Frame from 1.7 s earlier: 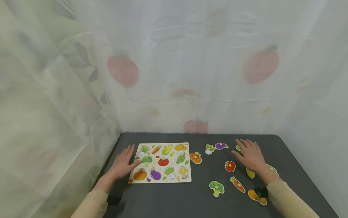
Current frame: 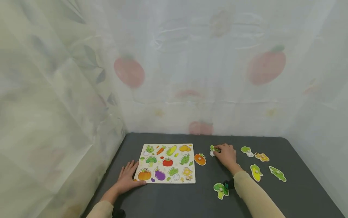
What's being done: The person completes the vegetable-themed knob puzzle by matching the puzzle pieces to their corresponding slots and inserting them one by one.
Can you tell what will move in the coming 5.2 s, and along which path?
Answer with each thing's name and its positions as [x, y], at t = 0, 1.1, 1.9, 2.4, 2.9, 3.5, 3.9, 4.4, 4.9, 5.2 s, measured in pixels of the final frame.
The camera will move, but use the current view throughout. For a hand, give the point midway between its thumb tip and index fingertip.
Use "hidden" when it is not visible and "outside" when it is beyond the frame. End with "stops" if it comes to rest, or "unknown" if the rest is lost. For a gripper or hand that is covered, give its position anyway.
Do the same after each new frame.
white radish puzzle piece: [214, 151] [214, 151] [213, 151] [213, 150] [213, 150] [198, 146] [179, 148] [164, 150] [156, 151] [154, 150]
right hand: [211, 151] [212, 151] [211, 151] [211, 151] [211, 151] [195, 147] [174, 149] [161, 151] [153, 151] [150, 151]

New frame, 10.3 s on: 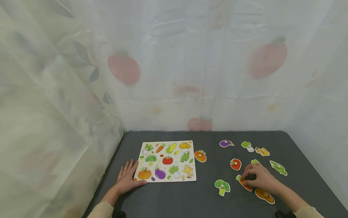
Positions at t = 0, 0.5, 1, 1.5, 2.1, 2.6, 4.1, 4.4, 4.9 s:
orange carrot puzzle piece: [244, 183] [244, 183] [244, 183] [244, 183] [244, 183] [244, 183] [186, 150] [178, 149] [167, 148]
right hand: [239, 183] [241, 185] [242, 186] [241, 186] [242, 187] [242, 187] [181, 151] [172, 150] [163, 149]

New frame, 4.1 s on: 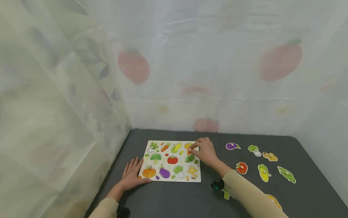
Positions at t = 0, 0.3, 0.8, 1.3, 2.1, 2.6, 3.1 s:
orange carrot puzzle piece: [191, 150] [183, 149] [172, 147] [167, 148] stops
right hand: [186, 151] [177, 150] [168, 148] [163, 148] [161, 149] [160, 149] [163, 145]

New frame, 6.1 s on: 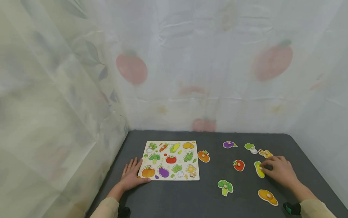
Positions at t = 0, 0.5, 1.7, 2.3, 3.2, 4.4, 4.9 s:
yellow corn puzzle piece: [260, 169] [260, 169] [258, 169] [258, 168] [257, 168] [257, 168] [241, 155]
right hand: [259, 171] [259, 171] [256, 170] [256, 170] [255, 171] [254, 169] [239, 157]

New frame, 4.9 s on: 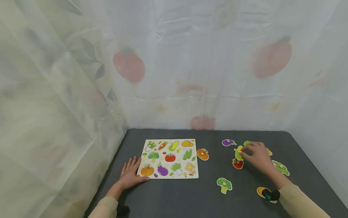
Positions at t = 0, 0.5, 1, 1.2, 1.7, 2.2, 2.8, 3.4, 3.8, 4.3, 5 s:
yellow corn puzzle piece: [240, 153] [218, 146] [200, 144] [194, 144] [184, 145] [174, 146] stops
right hand: [238, 155] [216, 147] [197, 146] [191, 145] [181, 145] [174, 146] [172, 146] [170, 146] [170, 146] [170, 146] [188, 131]

